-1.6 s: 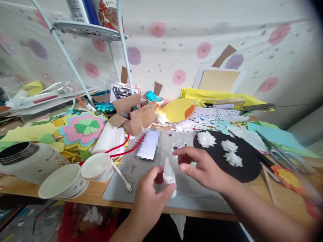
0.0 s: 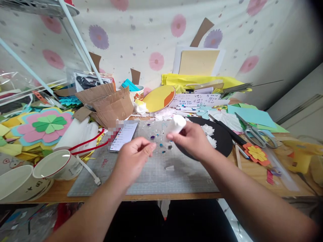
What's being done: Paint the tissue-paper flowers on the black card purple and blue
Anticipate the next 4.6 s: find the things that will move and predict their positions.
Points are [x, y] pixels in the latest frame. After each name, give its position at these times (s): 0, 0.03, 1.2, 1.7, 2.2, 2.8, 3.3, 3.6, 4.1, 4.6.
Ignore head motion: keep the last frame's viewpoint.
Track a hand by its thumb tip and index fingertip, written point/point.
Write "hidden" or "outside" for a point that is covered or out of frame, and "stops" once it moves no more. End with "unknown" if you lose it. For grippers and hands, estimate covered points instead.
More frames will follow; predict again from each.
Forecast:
white paint squeeze bottle: [176, 126] [174, 123] [166, 129] [165, 130] [165, 131] [164, 132] [164, 130] [162, 125] [162, 126] [170, 113]
left hand: [159, 142]/[155, 150] [158, 139]/[155, 142] [170, 140]/[167, 130] [169, 141]/[165, 133] [169, 140]/[165, 133] [169, 141]/[163, 135] [169, 139]/[164, 132] [166, 134]/[161, 128] [165, 134]/[161, 128] [171, 124]/[167, 118]
right hand: [163, 139]/[168, 139] [163, 133]/[168, 135] [159, 134]/[162, 134] [159, 135]/[164, 138] [158, 134]/[164, 137] [158, 134]/[165, 139] [157, 132]/[164, 136] [154, 129]/[162, 132] [155, 129]/[161, 133] [162, 116]/[168, 121]

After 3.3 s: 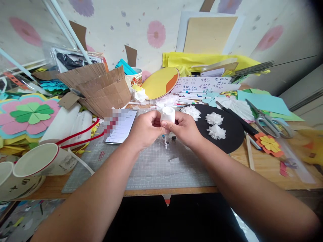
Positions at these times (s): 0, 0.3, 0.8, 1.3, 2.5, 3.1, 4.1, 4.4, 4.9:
white paint squeeze bottle: [168, 119] [164, 113] [164, 115] [174, 99] [162, 104] [174, 111] [159, 103] [161, 105] [156, 107]
left hand: [173, 130]/[167, 121] [170, 124]/[163, 117] [167, 124]/[164, 117] [176, 112]/[171, 105] [165, 112]/[162, 106] [177, 120]/[173, 115] [164, 112]/[160, 105] [163, 113]/[160, 107] [157, 115]/[155, 109]
right hand: [159, 122]/[167, 126] [156, 118]/[165, 122] [156, 118]/[163, 122] [165, 102]/[172, 108] [154, 105]/[161, 109] [168, 115]/[176, 119] [151, 107]/[161, 109] [151, 107]/[160, 110] [146, 107]/[154, 112]

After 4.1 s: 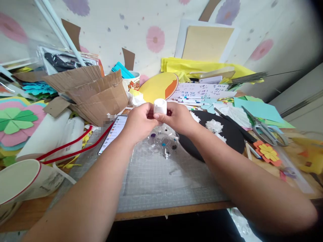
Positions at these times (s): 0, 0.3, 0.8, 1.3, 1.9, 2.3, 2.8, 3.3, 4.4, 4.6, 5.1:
white paint squeeze bottle: [160, 110] [161, 112] [156, 114] [157, 113] [157, 104] [147, 103] [165, 117] [167, 121] [166, 118] [167, 118] [175, 117]
left hand: [165, 120]/[160, 112] [163, 121]/[160, 114] [157, 123]/[155, 117] [157, 121]/[156, 114] [160, 117]/[156, 109] [152, 117]/[147, 109] [163, 128]/[162, 124] [166, 131]/[164, 126] [164, 128]/[165, 122] [168, 130]/[167, 122] [174, 130]/[172, 120]
right hand: [151, 115]/[161, 117] [151, 115]/[160, 118] [146, 115]/[154, 119] [147, 115]/[154, 118] [144, 109]/[156, 114] [134, 110]/[150, 114] [156, 123]/[161, 126] [159, 124]/[166, 130] [156, 123]/[160, 125] [158, 123]/[162, 125] [168, 122]/[174, 126]

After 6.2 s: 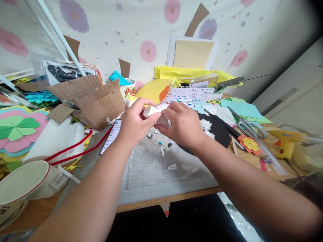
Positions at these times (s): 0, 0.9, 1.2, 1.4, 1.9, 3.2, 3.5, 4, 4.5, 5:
white paint squeeze bottle: [157, 116] [150, 112] [148, 112] [152, 116] [147, 114] [174, 217] outside [201, 227] [194, 231] [175, 219]
small clear bottle cap: [172, 167] [172, 167] [172, 167] [172, 167] [173, 161] [205, 210] outside [219, 213] [218, 218] [201, 209]
left hand: [159, 115]/[155, 108] [155, 109]/[149, 109] [147, 103]/[143, 106] [152, 107]/[147, 108] [141, 103]/[139, 105] [179, 233]/[173, 195] unknown
right hand: [157, 124]/[163, 119] [158, 118]/[159, 114] [179, 125]/[178, 122] [177, 127]/[177, 127] [179, 162]/[171, 162] [215, 223]/[205, 211] outside [236, 241]/[205, 212] outside/[214, 224] [203, 233]/[194, 213]

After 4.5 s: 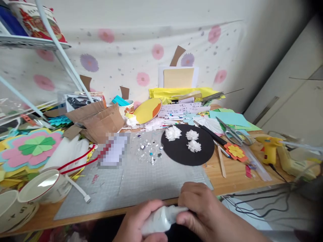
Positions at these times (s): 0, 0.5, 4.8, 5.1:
white paint squeeze bottle: [160, 220] [153, 215] [92, 148] [92, 148]
small clear bottle cap: [182, 210] [167, 203] [84, 141] [84, 141]
black card fan with white tissue flowers: [188, 144] [188, 144] hidden [189, 127]
right hand: [182, 222]/[183, 219] [164, 218]/[165, 208] unknown

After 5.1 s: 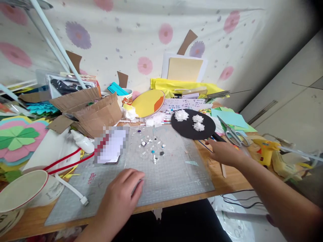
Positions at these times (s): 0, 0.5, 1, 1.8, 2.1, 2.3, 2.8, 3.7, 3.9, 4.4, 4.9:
thin blue paintbrush: [207, 148] [217, 164] [182, 154] [178, 151] [181, 155] [181, 160] [181, 162] [182, 161] [186, 161] [188, 136] [192, 130]
clear plastic paint palette: [151, 146] [151, 146] [151, 146] [151, 146] [151, 146] [151, 146] [151, 146] [151, 146] [148, 145] [153, 146] [163, 135]
left hand: [140, 180]/[146, 180] [133, 163]/[137, 157] [137, 163]/[142, 157] [139, 163]/[145, 160] [140, 162]/[144, 163] [141, 161]/[145, 165] [141, 160]/[144, 163] [141, 160]/[144, 164] [141, 160]/[144, 163] [146, 153]/[144, 155] [160, 142]/[158, 136]
right hand: [213, 154]/[205, 145] [217, 166]/[209, 165] [184, 153]/[182, 155] [181, 149]/[180, 151] [184, 156]/[180, 154] [185, 163]/[180, 164] [184, 165]/[181, 164] [186, 165]/[183, 163] [190, 163]/[186, 162] [194, 132]/[190, 135] [193, 128]/[191, 132]

